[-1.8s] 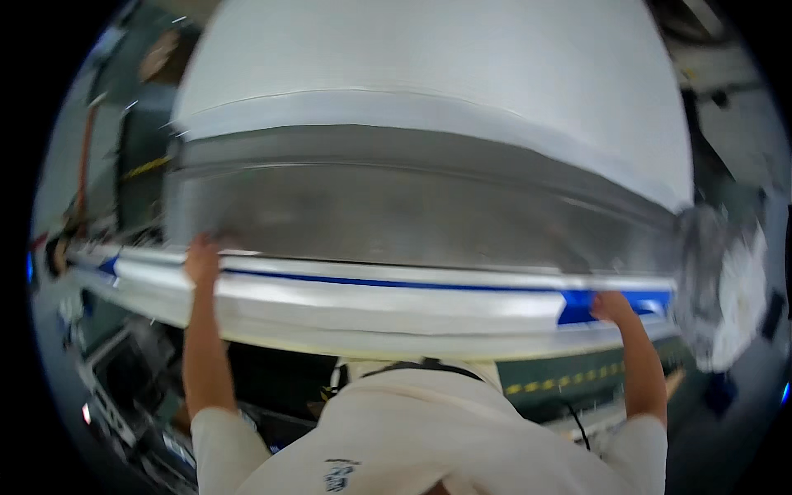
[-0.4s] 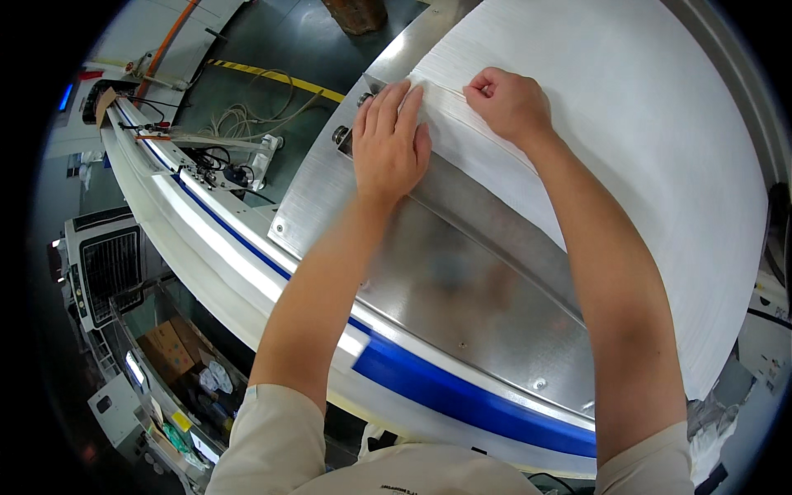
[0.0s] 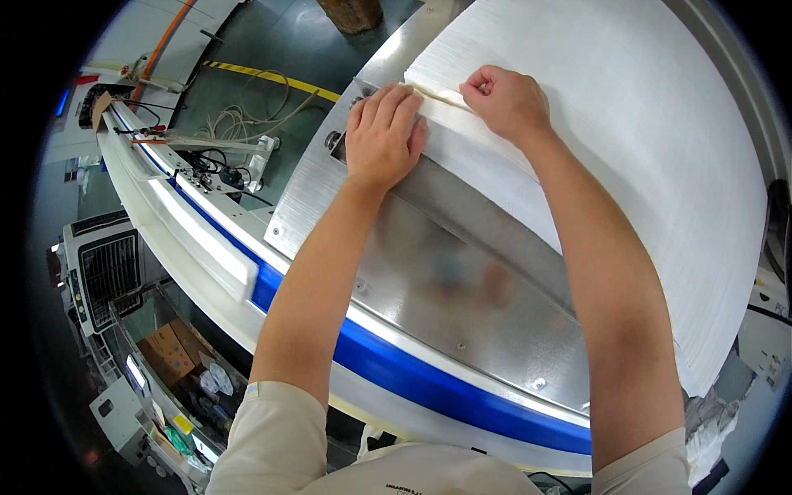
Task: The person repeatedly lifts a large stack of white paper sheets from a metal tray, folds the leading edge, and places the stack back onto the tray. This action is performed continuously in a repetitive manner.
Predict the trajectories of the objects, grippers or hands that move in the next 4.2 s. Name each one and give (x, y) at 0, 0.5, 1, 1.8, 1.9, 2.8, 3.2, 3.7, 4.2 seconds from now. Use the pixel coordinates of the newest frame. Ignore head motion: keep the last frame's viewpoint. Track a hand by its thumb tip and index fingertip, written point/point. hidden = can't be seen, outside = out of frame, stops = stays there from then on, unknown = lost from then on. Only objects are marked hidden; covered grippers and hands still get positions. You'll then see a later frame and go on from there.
bundle of folded white paper sheets: (520, 171) (571, 248) (585, 266) (609, 292) (614, 291) (511, 195) (494, 188) (507, 217) (549, 239)
left hand: (416, 121)/(419, 97) (385, 149)/(396, 123) (342, 114)/(352, 101) (325, 115)/(336, 102) (339, 121)/(356, 100) (382, 139)/(389, 111) (379, 142)/(386, 112) (376, 152)/(382, 130) (371, 144)/(375, 130)
right hand: (466, 89)/(475, 90) (496, 150)/(501, 159) (682, 333)/(674, 347) (690, 392)/(695, 382) (687, 397)/(697, 384) (469, 140)/(476, 138) (439, 112)/(448, 117) (435, 116)/(444, 119) (643, 295)/(635, 305)

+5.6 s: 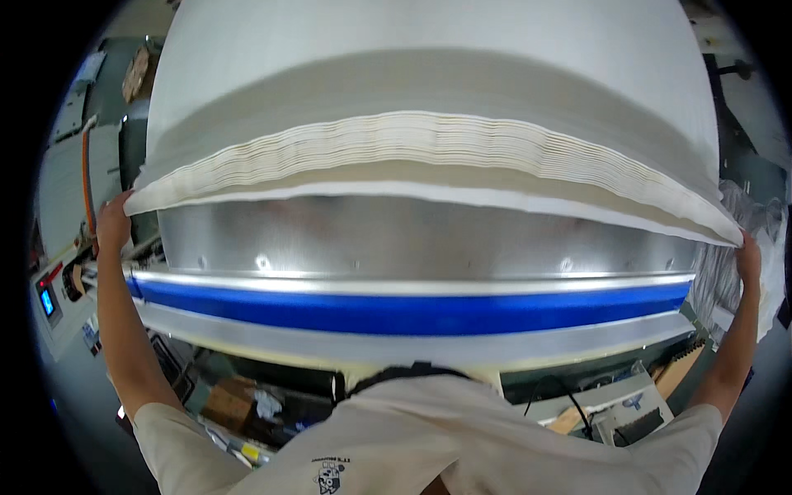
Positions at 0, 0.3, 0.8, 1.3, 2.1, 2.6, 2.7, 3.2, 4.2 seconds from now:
bundle of folded white paper sheets: (427, 148) (425, 307) (374, 322) (434, 315) (113, 322) (113, 322) (113, 322) (113, 322) hidden
loose white paper strip: hidden hidden hidden hidden hidden (225, 127) (225, 127) (246, 122) (538, 129)
left hand: (122, 214)/(129, 194) (174, 299)/(181, 290) (180, 309)/(180, 308) (202, 269)/(200, 262) (216, 205)/(203, 194) (160, 162)/(143, 141) (160, 166)/(146, 145) (159, 176)/(163, 151) (141, 179)/(140, 171)
right hand: (739, 245)/(737, 231) (698, 307)/(694, 299) (676, 315)/(677, 317) (635, 333)/(634, 314) (546, 218)/(551, 215) (250, 152)/(260, 147) (237, 146)/(244, 140) (269, 110)/(300, 111) (691, 167)/(690, 176)

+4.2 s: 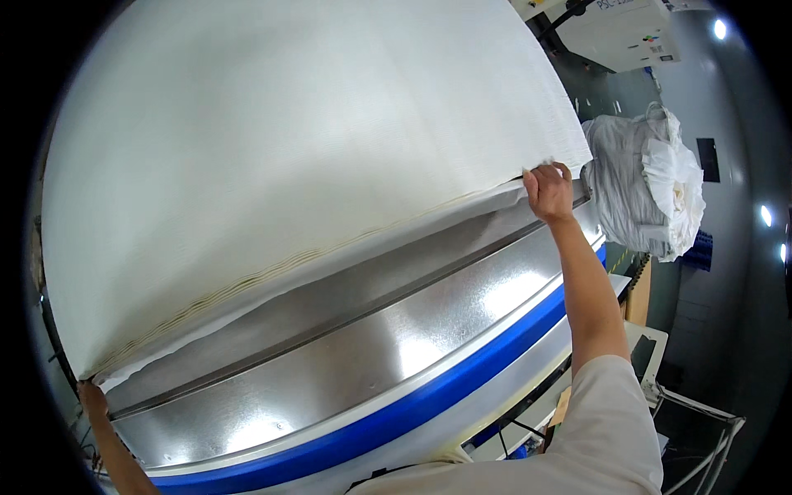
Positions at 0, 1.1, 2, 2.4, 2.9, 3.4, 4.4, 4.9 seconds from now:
loose white paper strip: (340, 257) (361, 380) (668, 176) stops
left hand: (90, 390)/(86, 382) (167, 473)/(160, 466) (320, 439)/(312, 423) (343, 419)/(339, 403) (409, 359)/(404, 344) (459, 273)/(460, 245) (459, 291)/(460, 263) (460, 290)/(462, 263)
right hand: (525, 172)/(529, 178) (586, 269)/(583, 262) (667, 339)/(664, 331) (525, 361)/(519, 361) (551, 248)/(545, 251) (554, 160)/(552, 166) (569, 168)/(569, 170) (570, 164)/(576, 169)

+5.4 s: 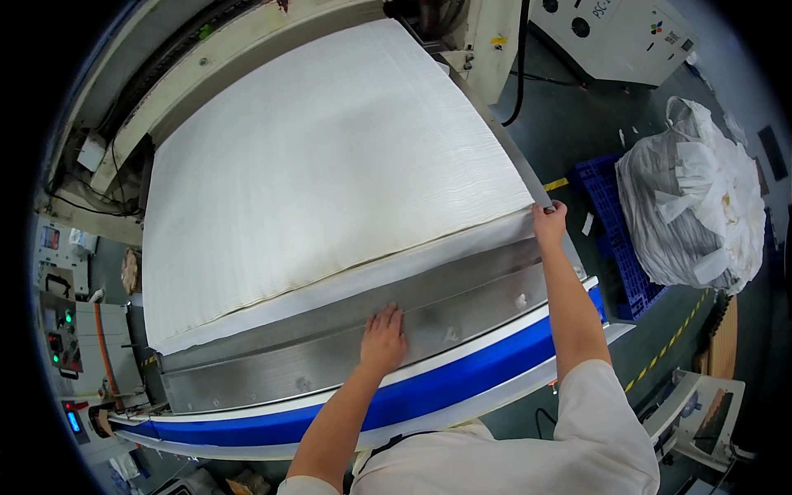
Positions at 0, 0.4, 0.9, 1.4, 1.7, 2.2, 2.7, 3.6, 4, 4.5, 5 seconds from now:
bundle of folded white paper sheets: hidden hidden hidden hidden (180, 335) (180, 335) (173, 337) (169, 342) (201, 335) (267, 312) (293, 310)
left hand: (398, 335)/(397, 311) (389, 340)/(384, 318) (298, 376)/(292, 361) (195, 369)/(187, 361) (194, 366)/(186, 358) (176, 360)/(165, 351) (164, 348)/(155, 339) (167, 355)/(160, 347) (166, 363)/(164, 348) (161, 353)/(163, 349) (158, 361)/(158, 356)
right hand: (533, 203)/(552, 203) (535, 230)/(536, 233) (385, 310)/(390, 312) (199, 340)/(203, 335) (164, 333)/(168, 329) (159, 325)/(163, 322) (161, 323)/(164, 318) (159, 325)/(163, 320) (207, 326)/(221, 325) (418, 237)/(441, 243) (534, 226)/(536, 223)

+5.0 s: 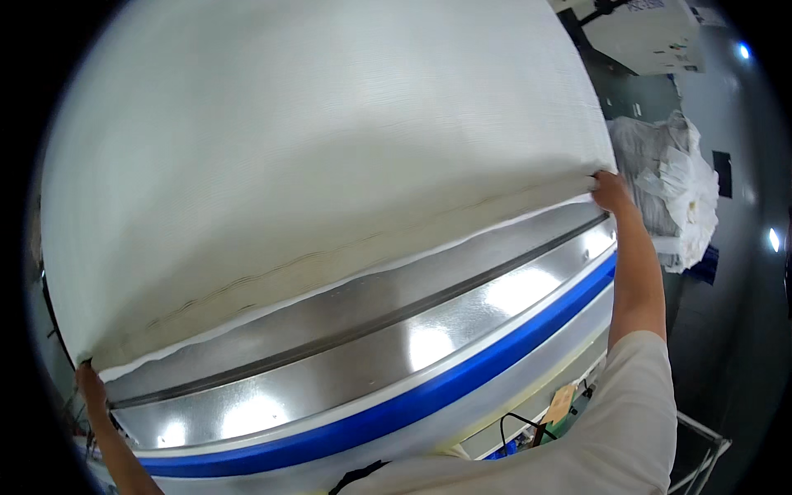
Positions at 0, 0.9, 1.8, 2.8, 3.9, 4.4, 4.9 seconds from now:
bundle of folded white paper sheets: (353, 257) (354, 423) (354, 402) (229, 468) (117, 478) (117, 478) hidden
left hand: (92, 356)/(90, 347) (151, 464)/(151, 455) (276, 398)/(275, 386) (358, 432)/(351, 410) (134, 368)/(117, 359) (131, 371)/(114, 360) (89, 347)/(75, 339)
right hand: (609, 190)/(606, 187) (636, 274)/(628, 265) (577, 324)/(573, 318) (438, 356)/(444, 349) (90, 323)/(93, 313) (76, 314)/(79, 302) (74, 306)/(78, 298)

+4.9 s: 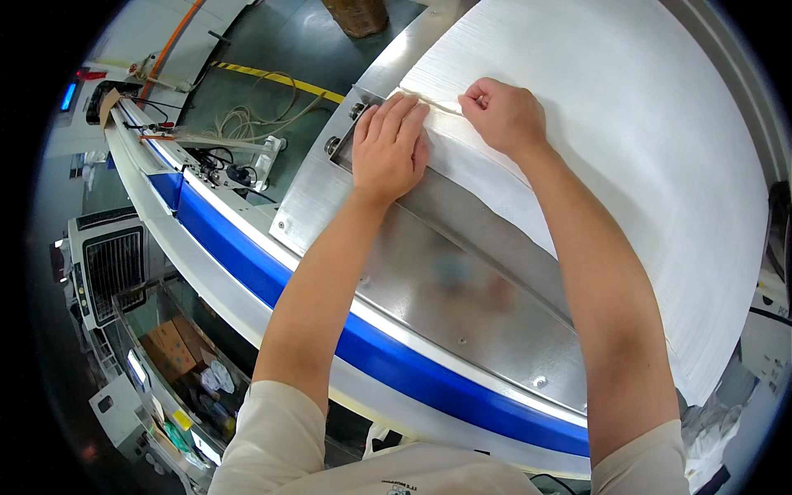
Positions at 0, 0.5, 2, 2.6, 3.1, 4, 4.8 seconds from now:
bundle of folded white paper sheets: (517, 183) (522, 204) (521, 208) (595, 257) (662, 329) (673, 355) (516, 426)
left hand: (421, 134)/(426, 106) (408, 156)/(407, 134) (407, 157)/(411, 134) (383, 164)/(389, 143) (350, 115)/(361, 105) (303, 102)/(319, 95) (245, 280)/(247, 276)
right hand: (469, 98)/(474, 100) (467, 100)/(472, 102) (475, 114)/(478, 116) (497, 192)/(503, 195) (689, 360)/(677, 372) (700, 415)/(701, 407) (640, 468)/(640, 469)

